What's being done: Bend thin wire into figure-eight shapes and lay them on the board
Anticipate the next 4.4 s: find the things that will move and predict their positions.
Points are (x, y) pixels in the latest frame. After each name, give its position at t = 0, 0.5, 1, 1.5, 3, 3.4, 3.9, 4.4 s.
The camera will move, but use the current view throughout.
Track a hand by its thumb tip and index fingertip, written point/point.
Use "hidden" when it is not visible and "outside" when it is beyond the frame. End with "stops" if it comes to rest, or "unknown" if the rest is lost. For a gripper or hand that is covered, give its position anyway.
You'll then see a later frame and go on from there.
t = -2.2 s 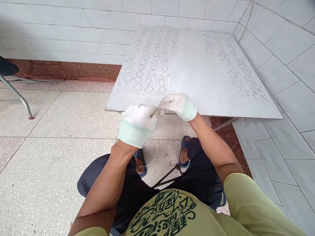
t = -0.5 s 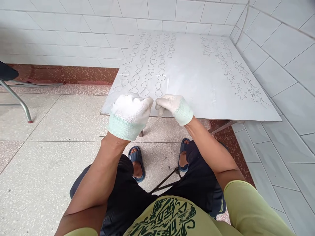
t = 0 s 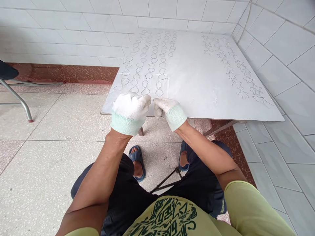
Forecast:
right hand: (151, 99)/(156, 109) (149, 97)/(154, 109) (152, 83)/(156, 102) (147, 90)/(154, 110) (152, 95)/(154, 107) (152, 96)/(156, 108) (151, 97)/(156, 108) (149, 100)/(156, 111)

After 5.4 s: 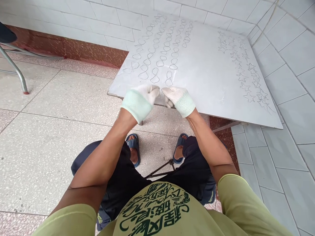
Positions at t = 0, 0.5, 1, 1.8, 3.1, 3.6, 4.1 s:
thin metal wire: (161, 89) (160, 96) (160, 93) (161, 94) (154, 97) (153, 100) (159, 100)
right hand: (160, 87)/(167, 100) (157, 92)/(164, 105) (156, 87)/(164, 102) (166, 71)/(168, 90) (161, 103)/(157, 107) (160, 106)/(155, 108) (165, 105)/(160, 109)

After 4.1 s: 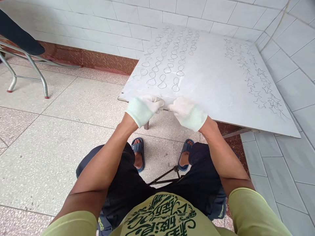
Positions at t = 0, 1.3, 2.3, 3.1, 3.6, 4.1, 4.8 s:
thin metal wire: (166, 105) (163, 108) (166, 96) (165, 100) (164, 99) (163, 100) (166, 103)
left hand: (164, 104)/(160, 110) (162, 109)/(153, 114) (162, 94)/(159, 104) (166, 100)/(161, 108) (160, 97)/(158, 104) (162, 98)/(159, 107) (168, 101)/(161, 109)
right hand: (172, 110)/(167, 113) (163, 107)/(166, 112) (172, 102)/(168, 102) (168, 105)/(165, 105) (168, 103)/(162, 102) (165, 104)/(161, 111) (164, 105)/(162, 113)

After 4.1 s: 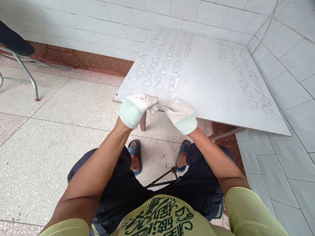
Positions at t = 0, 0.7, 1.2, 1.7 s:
thin metal wire: (159, 102) (161, 105) (164, 108) (164, 105)
left hand: (158, 99)/(155, 108) (164, 103)/(157, 110) (163, 110)/(163, 112) (160, 104)/(162, 104)
right hand: (160, 105)/(157, 113) (160, 107)/(159, 115) (161, 113)/(160, 120) (163, 108)/(168, 120)

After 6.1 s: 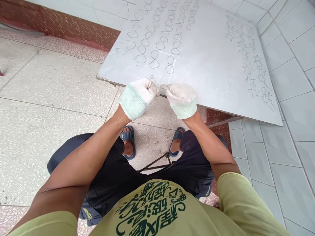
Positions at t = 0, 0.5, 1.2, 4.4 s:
left hand: (158, 89)/(155, 96) (158, 88)/(153, 96) (148, 68)/(154, 87) unknown
right hand: (161, 87)/(162, 92) (163, 88)/(157, 86) (168, 84)/(161, 79) (158, 85)/(161, 99)

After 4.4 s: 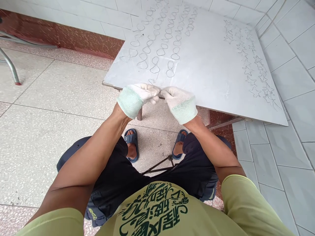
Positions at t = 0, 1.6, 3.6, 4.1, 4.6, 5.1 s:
right hand: (159, 89)/(162, 101) (159, 91)/(155, 96) unknown

